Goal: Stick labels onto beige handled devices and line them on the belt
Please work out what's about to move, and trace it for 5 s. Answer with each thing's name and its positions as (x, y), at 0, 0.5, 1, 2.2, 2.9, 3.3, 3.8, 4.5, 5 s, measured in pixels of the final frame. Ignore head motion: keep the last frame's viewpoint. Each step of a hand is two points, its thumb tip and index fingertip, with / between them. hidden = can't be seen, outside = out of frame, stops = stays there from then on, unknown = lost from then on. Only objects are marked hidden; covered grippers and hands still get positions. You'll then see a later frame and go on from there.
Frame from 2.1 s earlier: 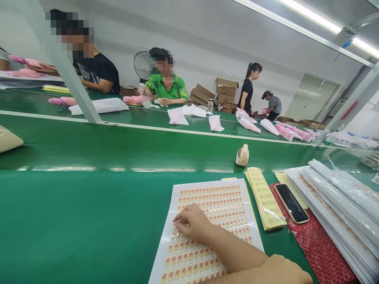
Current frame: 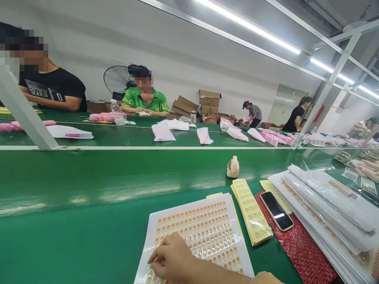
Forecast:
right hand: (151, 268)/(143, 268) (152, 265)/(145, 263) (158, 254)/(151, 252) (160, 248)/(156, 248) (166, 235)/(160, 237) (162, 242)/(157, 245) stops

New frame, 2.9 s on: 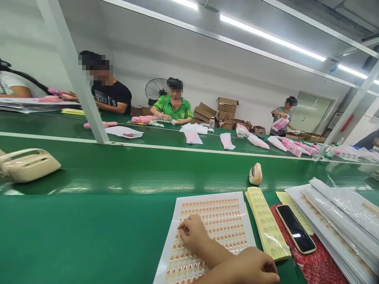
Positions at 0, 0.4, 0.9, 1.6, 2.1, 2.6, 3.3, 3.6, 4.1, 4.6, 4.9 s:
right hand: (181, 233)/(176, 234) (177, 240)/(173, 241) (178, 241)/(172, 243) stops

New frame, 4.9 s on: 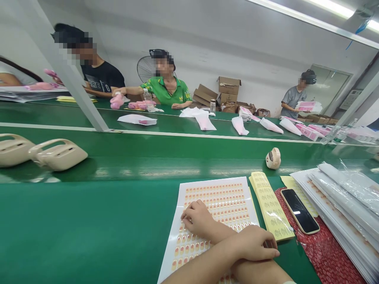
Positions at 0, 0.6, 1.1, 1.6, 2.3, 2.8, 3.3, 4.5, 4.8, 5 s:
left hand: (279, 258)/(277, 256) (279, 260)/(277, 256) (279, 260)/(277, 255) (279, 261)/(277, 256) (284, 275)/(283, 266) outside/(279, 282) (287, 283)/(281, 283) (230, 268)/(238, 262) (229, 270)/(237, 263) (229, 272)/(236, 268)
right hand: (185, 220)/(180, 223) (185, 220)/(180, 223) (184, 220)/(180, 222) (184, 220)/(180, 223) (183, 224)/(179, 224) (180, 225)/(176, 224) (177, 228)/(172, 225) (275, 231)/(289, 217) (272, 232)/(287, 216) (273, 231)/(285, 215)

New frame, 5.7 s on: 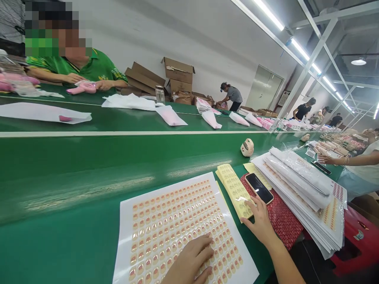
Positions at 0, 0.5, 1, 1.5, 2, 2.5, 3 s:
left hand: (206, 269)/(213, 259) (206, 268)/(213, 258) (206, 267)/(212, 257) (244, 239)/(249, 219) (246, 243)/(251, 221) (248, 246)/(250, 225) (250, 247)/(251, 225)
right hand: (244, 215)/(245, 202) (247, 217)/(242, 208) (250, 208)/(244, 207) (252, 207)/(242, 203) (249, 205)/(239, 203) (246, 202)/(237, 198) (250, 200)/(238, 197)

